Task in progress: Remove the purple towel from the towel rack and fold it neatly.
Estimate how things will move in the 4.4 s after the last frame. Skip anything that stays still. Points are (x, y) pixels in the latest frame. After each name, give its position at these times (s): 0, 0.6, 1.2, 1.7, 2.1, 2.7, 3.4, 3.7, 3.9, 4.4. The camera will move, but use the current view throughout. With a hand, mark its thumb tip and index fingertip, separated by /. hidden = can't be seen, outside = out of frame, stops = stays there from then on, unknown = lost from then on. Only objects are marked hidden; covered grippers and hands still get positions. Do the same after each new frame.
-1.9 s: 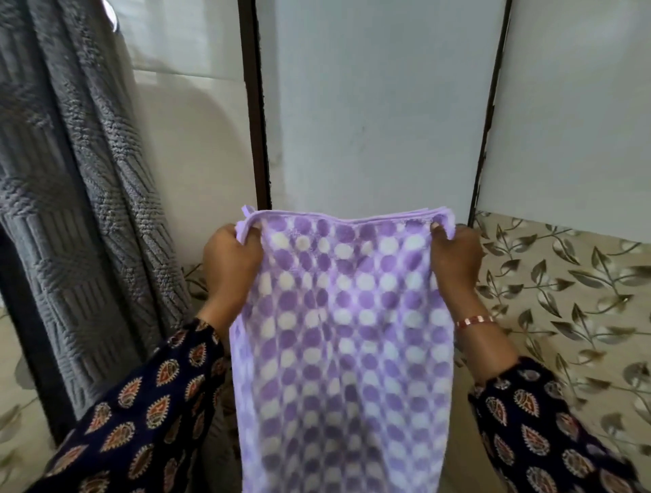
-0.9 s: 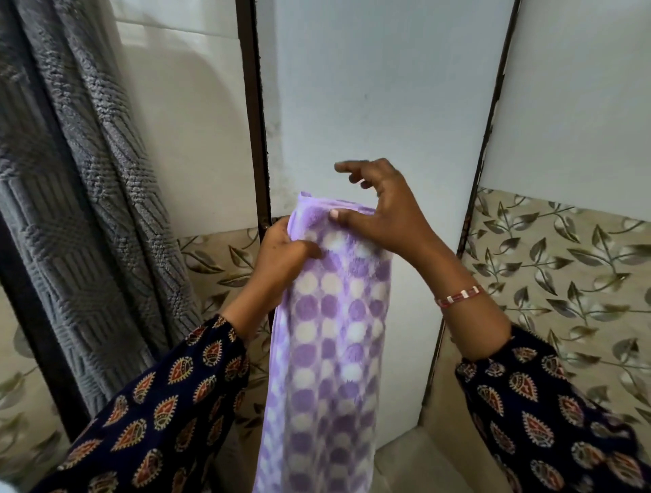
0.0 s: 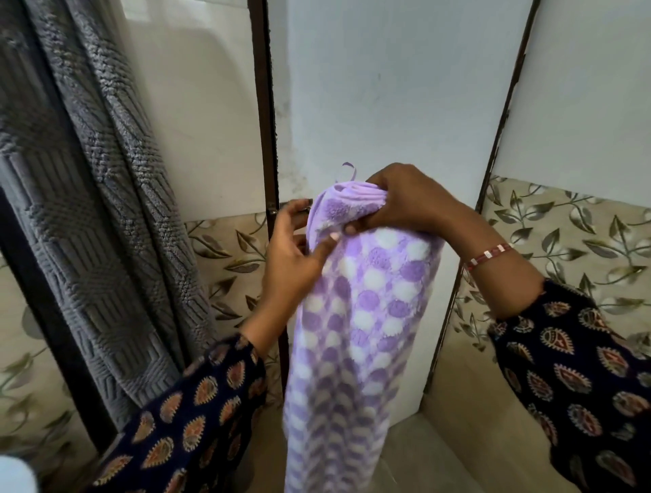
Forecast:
purple polka-dot towel: (351, 330) (387, 278) (393, 282) (404, 286) (397, 270) (409, 279) (407, 288) (385, 350) (362, 388) (344, 373)
left hand: (342, 244)/(313, 213) (376, 335)/(332, 293) (375, 372)/(366, 366) (390, 364)/(325, 314) (372, 364)/(366, 353) (405, 390)/(363, 326) (362, 368)/(355, 350) (360, 351)/(365, 343) (341, 320)/(358, 332) (334, 309)/(337, 305)
right hand: (344, 229)/(387, 209) (388, 166)/(415, 150) (400, 164)/(426, 150) (421, 142)/(436, 132) (411, 145)/(439, 136) (414, 140)/(438, 127) (431, 143)/(485, 132) (408, 228)/(439, 226) (396, 303)/(415, 360) (383, 336)/(353, 324)

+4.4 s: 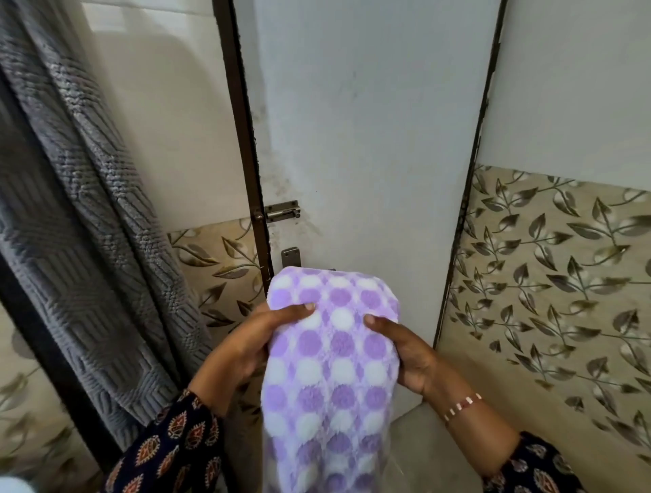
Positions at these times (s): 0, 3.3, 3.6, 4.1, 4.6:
right hand: (365, 333)/(339, 322) outside unknown

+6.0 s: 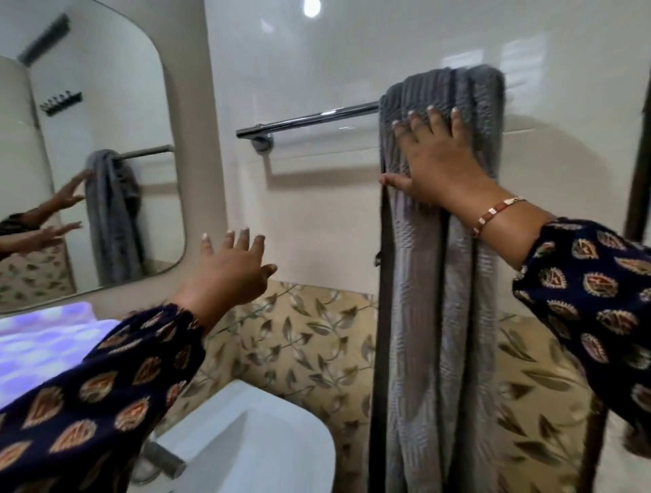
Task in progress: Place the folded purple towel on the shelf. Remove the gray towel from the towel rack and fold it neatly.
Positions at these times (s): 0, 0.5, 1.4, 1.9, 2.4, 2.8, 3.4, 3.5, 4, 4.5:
gray textured towel: (442, 280) (442, 280) (446, 254) (458, 227) (450, 313) (473, 399) outside outside outside outside
left hand: (277, 255)/(264, 224) (404, 190)/(366, 157) (432, 121)/(422, 129) (465, 184)/(456, 164) (463, 287)/(475, 276) (474, 300)/(480, 321) (644, 368)/(625, 386) outside/(642, 375) (595, 265)/(590, 273) (560, 284)/(550, 307)
right hand: (385, 173)/(403, 114) (433, 155)/(492, 97) (453, 180)/(465, 157) (448, 247)/(485, 205) (466, 214)/(477, 206) (605, 365)/(610, 382) (626, 385)/(609, 333) (625, 391)/(616, 352) outside outside

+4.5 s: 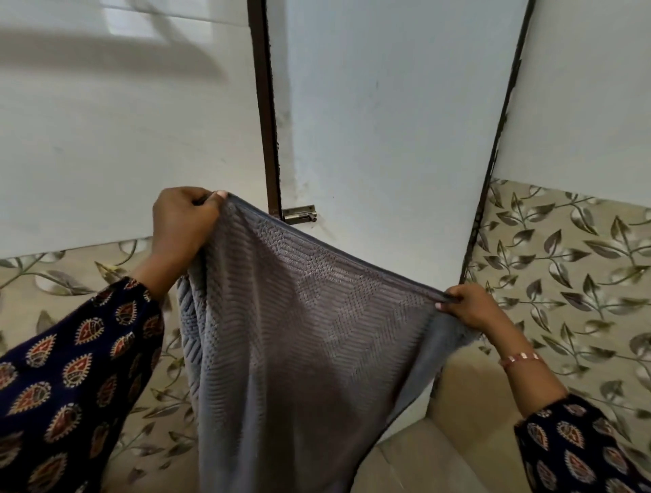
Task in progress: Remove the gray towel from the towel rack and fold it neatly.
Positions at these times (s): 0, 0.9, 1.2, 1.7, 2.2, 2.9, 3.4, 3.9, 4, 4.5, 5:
gray textured towel: (300, 351) (387, 348) (391, 379) (367, 392) (391, 376) (387, 378) (395, 381) (404, 409) (400, 424) (363, 400) (330, 380)
left hand: (220, 184)/(218, 208) (316, 327)/(323, 324) (331, 284)/(330, 311) (389, 281)/(389, 278) (301, 301)/(315, 311) (331, 327)/(336, 323) (255, 339)/(263, 325) (327, 300)/(335, 316) (356, 298)/(357, 312) (407, 305)/(407, 296) (329, 266)/(346, 273)
right hand: (437, 305)/(449, 313) (431, 177)/(429, 179) (417, 248)/(420, 250) (380, 287)/(379, 284) (435, 254)/(435, 244) (424, 271)/(428, 268) (466, 260)/(468, 258) (459, 287)/(463, 281) (442, 292)/(442, 288) (384, 276)/(383, 276) (344, 307)/(348, 315)

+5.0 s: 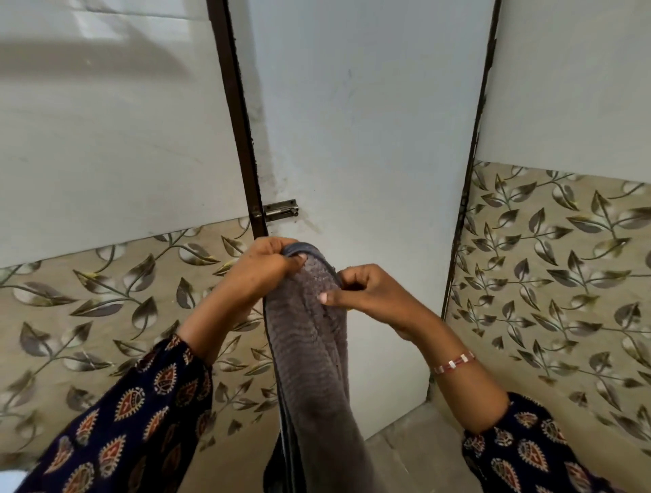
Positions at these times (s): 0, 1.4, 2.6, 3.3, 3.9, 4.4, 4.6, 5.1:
gray textured towel: (313, 371) (298, 368) (312, 375) (321, 384) (357, 408) (334, 404) (321, 397) (315, 362)
left hand: (302, 259)/(319, 264) (264, 215)/(287, 214) (275, 255)/(290, 253) (247, 250)/(218, 280) (326, 301)/(328, 324) (355, 343)/(349, 304) (321, 320)/(339, 311) (250, 254)/(269, 247)
right hand: (319, 298)/(325, 306) (349, 444)/(328, 424) (383, 386)/(381, 379) (438, 308)/(458, 322) (355, 328)/(361, 320) (344, 311)/(342, 311) (353, 301)/(348, 289) (389, 365)/(396, 362)

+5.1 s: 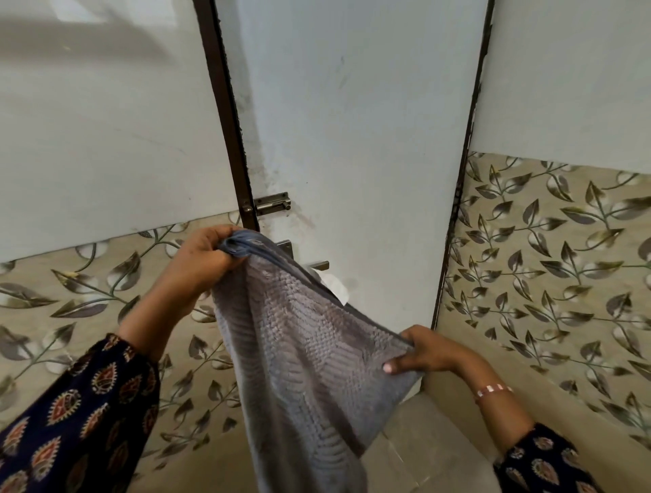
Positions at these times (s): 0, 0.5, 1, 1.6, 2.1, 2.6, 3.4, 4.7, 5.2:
gray textured towel: (310, 361) (324, 347) (358, 329) (363, 305) (356, 288) (366, 239) (400, 242) (427, 236) (371, 381)
left hand: (240, 251)/(260, 243) (224, 256)/(231, 246) (275, 201)/(278, 203) (356, 188)/(338, 138) (339, 285)/(307, 259) (355, 331)/(330, 293) (363, 341)/(341, 316) (386, 357)/(368, 329) (357, 350)/(369, 346)
right hand: (385, 361)/(392, 358) (425, 259)/(427, 252) (403, 187)/(410, 198) (329, 166)/(343, 105) (313, 161)/(361, 138) (330, 88)/(383, 81) (387, 90)/(426, 65) (414, 73)/(460, 59) (387, 291)/(412, 299)

